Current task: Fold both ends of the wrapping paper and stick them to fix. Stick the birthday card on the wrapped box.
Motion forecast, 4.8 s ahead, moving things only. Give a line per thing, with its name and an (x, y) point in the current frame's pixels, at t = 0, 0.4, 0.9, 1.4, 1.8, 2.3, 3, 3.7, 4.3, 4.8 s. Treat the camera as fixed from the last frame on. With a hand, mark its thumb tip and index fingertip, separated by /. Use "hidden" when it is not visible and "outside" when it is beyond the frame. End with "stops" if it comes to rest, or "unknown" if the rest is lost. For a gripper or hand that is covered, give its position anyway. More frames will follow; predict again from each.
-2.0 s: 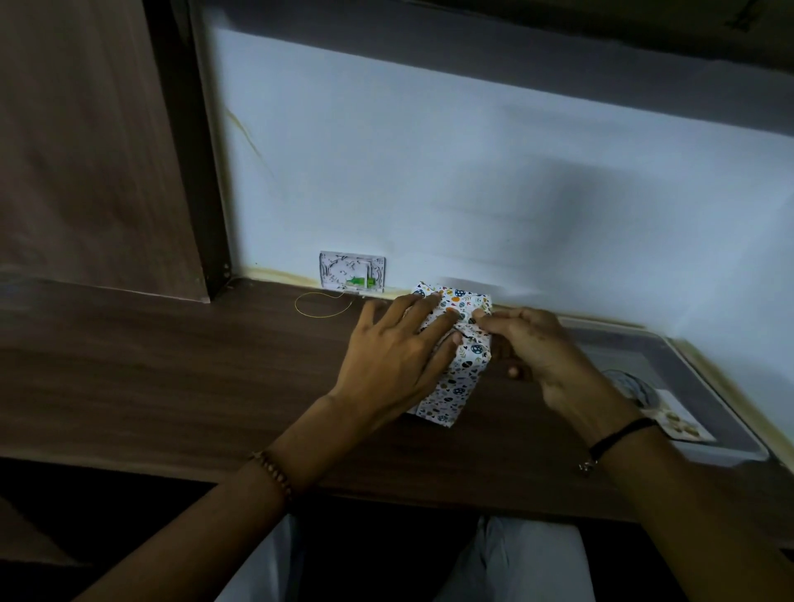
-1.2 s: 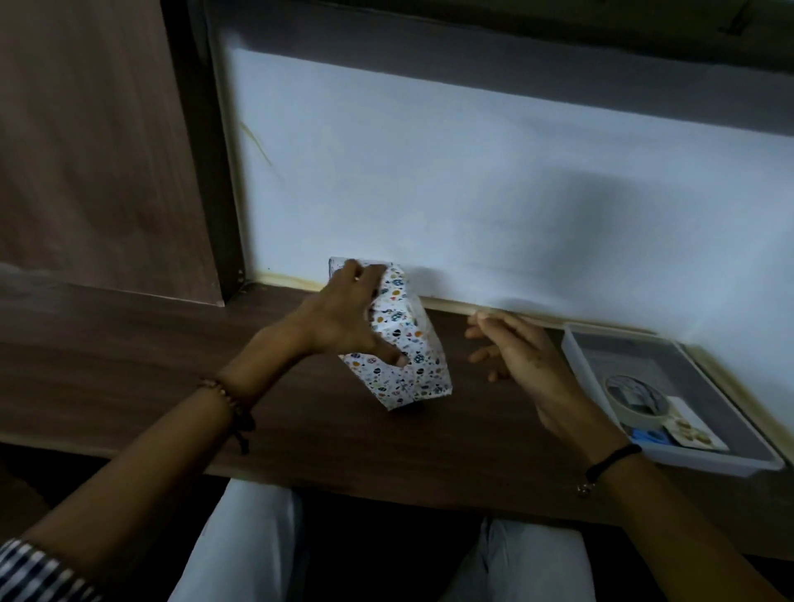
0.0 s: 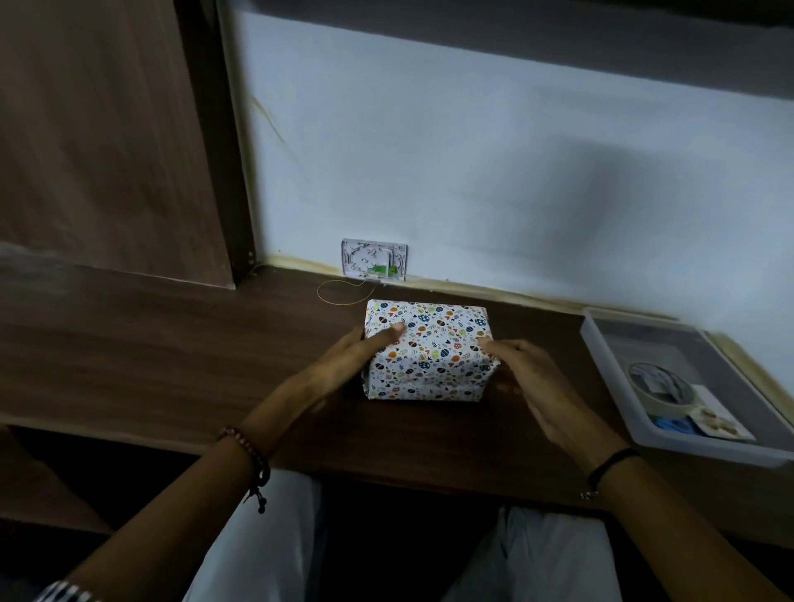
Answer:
birthday card with gold balloons: (716, 415) (716, 415) (716, 415) (716, 415) (716, 415) (716, 415) (705, 407) (719, 354) (499, 293) (438, 319)
left hand: (409, 327)/(387, 320) (401, 374)/(380, 297) (398, 324)/(381, 303) (435, 322)/(417, 288) (552, 344)/(552, 326) (655, 390)/(655, 378) (619, 367)/(628, 357) (615, 347)/(625, 336) (471, 287)/(461, 288) (415, 305)/(400, 316)
right hand: (479, 341)/(482, 347) (484, 387)/(502, 334) (487, 337)/(495, 341) (495, 330)/(505, 338) (559, 326)/(569, 326) (735, 395)/(737, 401) (684, 419)/(712, 401) (728, 357)/(738, 339) (535, 270)/(529, 273) (463, 298)/(465, 293)

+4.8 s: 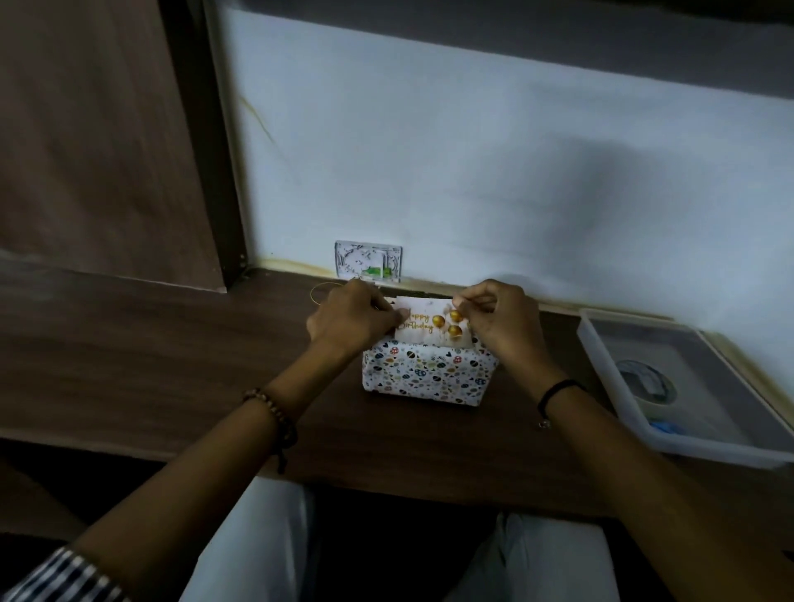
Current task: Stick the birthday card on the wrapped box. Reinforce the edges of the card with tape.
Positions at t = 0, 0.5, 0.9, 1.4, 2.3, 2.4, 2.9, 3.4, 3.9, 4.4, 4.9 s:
roll of clear tape: (645, 384) (645, 384) (647, 384) (662, 359) (533, 332) (530, 337) (528, 349) (507, 347) (525, 338) (527, 348) (535, 352)
left hand: (409, 308)/(394, 320) (515, 306)/(498, 308) (584, 346)/(573, 346) (586, 345)/(584, 341) (556, 330)/(530, 277) (548, 330)/(528, 283) (492, 291)/(514, 311) (490, 336)/(502, 330) (502, 347)/(507, 335) (472, 322)/(484, 302) (568, 335)/(561, 302)
right hand: (458, 300)/(460, 295) (538, 313)/(542, 312) (636, 394)/(643, 382) (650, 348)/(654, 347) (564, 312)/(532, 306) (567, 298)/(525, 302) (563, 289)/(507, 306) (539, 308)/(502, 306) (548, 306)/(508, 302) (536, 303)/(499, 307) (584, 271)/(514, 314)

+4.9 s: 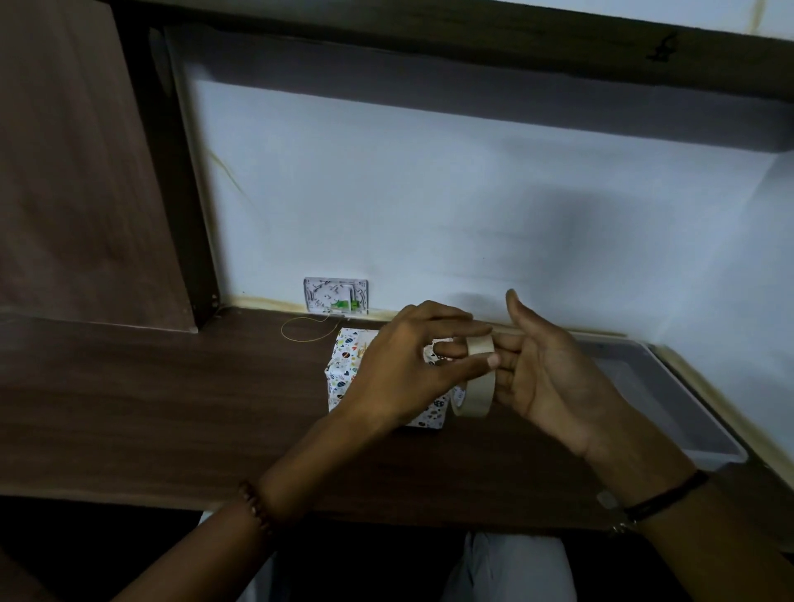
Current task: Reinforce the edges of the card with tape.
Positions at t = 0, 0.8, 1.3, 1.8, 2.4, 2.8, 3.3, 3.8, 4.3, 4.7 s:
roll of clear tape: (471, 371) (484, 362) (488, 366) (485, 367) (473, 364) (474, 366) (470, 381) (467, 370) (470, 347) (462, 344)
left hand: (494, 354)/(490, 325) (490, 333)/(488, 312) (489, 331)/(482, 332) (469, 335)/(462, 330) (445, 316)/(451, 322) (483, 351)/(477, 319) (467, 337)/(462, 335) (435, 321)/(440, 331) (480, 356)/(478, 329) (466, 327)/(471, 332)
right hand: (507, 297)/(455, 338) (520, 281)/(463, 330) (515, 281)/(463, 334) (508, 276)/(461, 328) (464, 379)/(447, 339) (463, 384)/(445, 340) (455, 395)/(436, 349) (458, 398)/(435, 340) (474, 389)/(450, 324) (467, 380)/(451, 326)

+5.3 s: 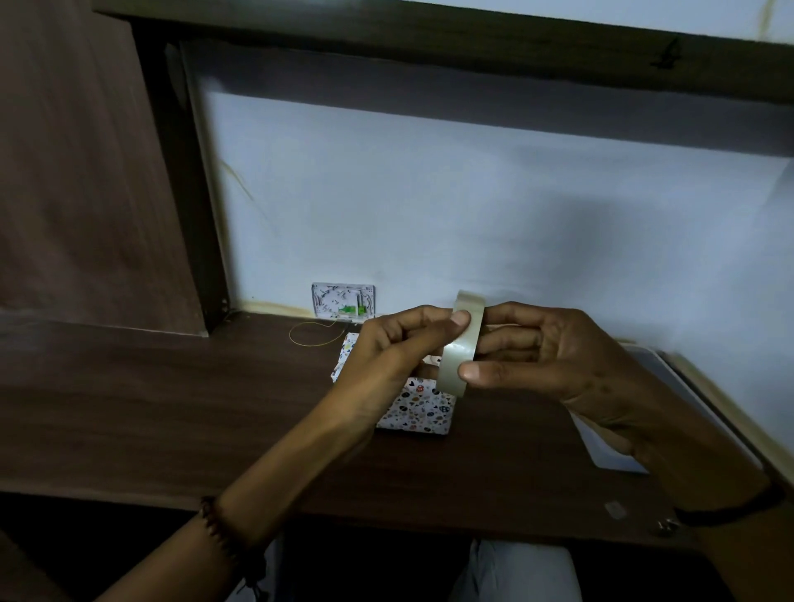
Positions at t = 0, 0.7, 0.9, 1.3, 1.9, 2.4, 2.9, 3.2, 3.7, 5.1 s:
roll of clear tape: (462, 344) (458, 337) (456, 339) (444, 334) (449, 332) (451, 331) (447, 309) (446, 319) (449, 316) (453, 332)
left hand: (457, 319)/(473, 331) (456, 333)/(472, 331) (451, 330)/(470, 329) (442, 316)/(459, 327) (446, 328)/(462, 319) (446, 337)/(455, 317) (438, 317)/(452, 297) (442, 328)/(456, 307) (454, 334)/(462, 311) (473, 357)/(482, 322)
right hand: (471, 382)/(458, 326) (462, 387)/(459, 326) (453, 381)/(459, 326) (449, 355)/(455, 291) (454, 353)/(465, 314) (461, 354)/(467, 333) (462, 332)/(466, 287) (470, 331)/(466, 309) (472, 333)/(478, 325) (488, 321)/(489, 348)

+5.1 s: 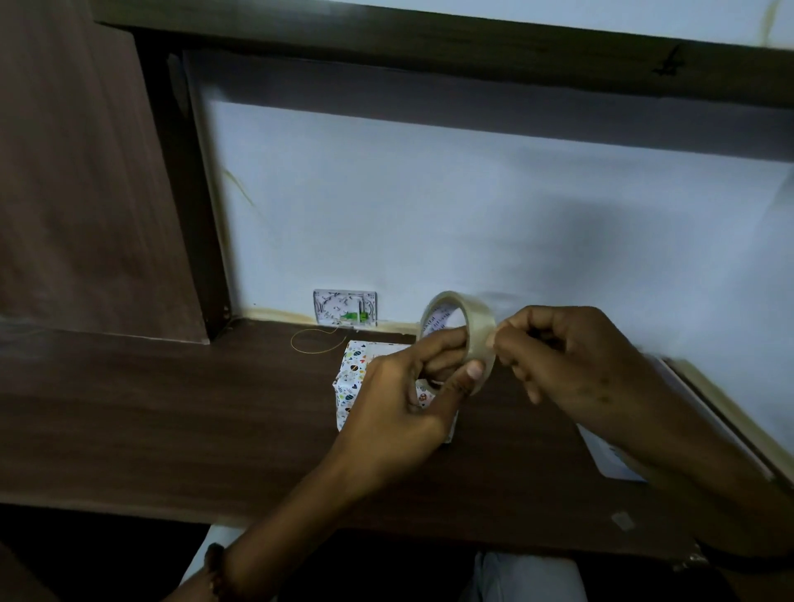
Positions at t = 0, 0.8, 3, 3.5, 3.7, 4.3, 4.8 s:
roll of clear tape: (457, 343) (463, 388) (447, 412) (429, 436) (434, 430) (451, 414) (466, 416)
left hand: (477, 368)/(486, 332) (478, 351)/(464, 367) (445, 341)/(457, 372) (449, 331)/(443, 384) unknown
right hand: (492, 332)/(493, 359) (478, 397)/(467, 327) (454, 397)/(457, 361) (434, 428)/(437, 391) unknown

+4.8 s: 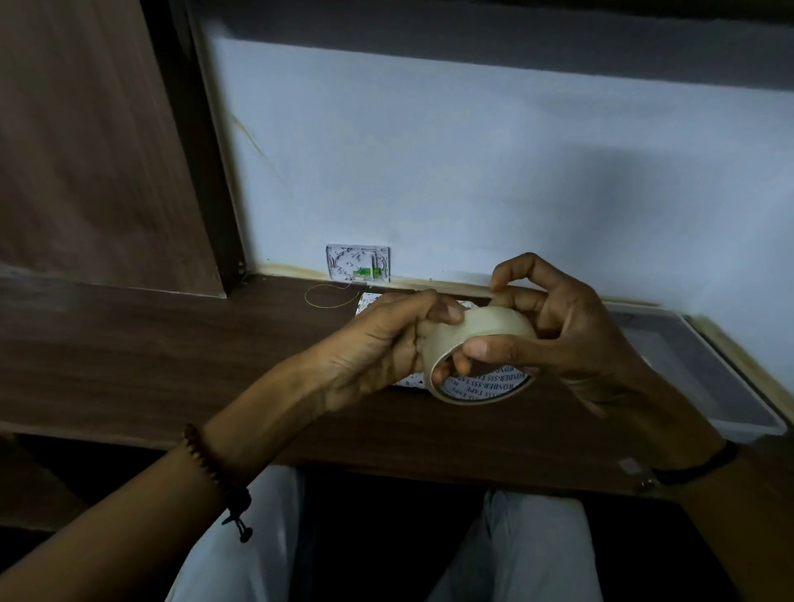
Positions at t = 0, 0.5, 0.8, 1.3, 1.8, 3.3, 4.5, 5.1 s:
roll of clear tape: (480, 356) (487, 361) (499, 357) (500, 357) (507, 356) (521, 372) (538, 351) (556, 353)
left hand: (466, 326)/(476, 329) (461, 329)/(470, 337) (471, 323)/(477, 337) (489, 320)/(501, 342) (478, 329)/(492, 307) (485, 306)/(489, 317) (525, 282)/(531, 247) (541, 251)/(545, 204)
right hand: (468, 354)/(486, 290) (478, 359)/(491, 298) (493, 353)/(504, 293) (497, 356)/(506, 295) (533, 323)/(508, 290) (538, 322)/(518, 305) (562, 292)/(530, 290) (550, 296)/(509, 311)

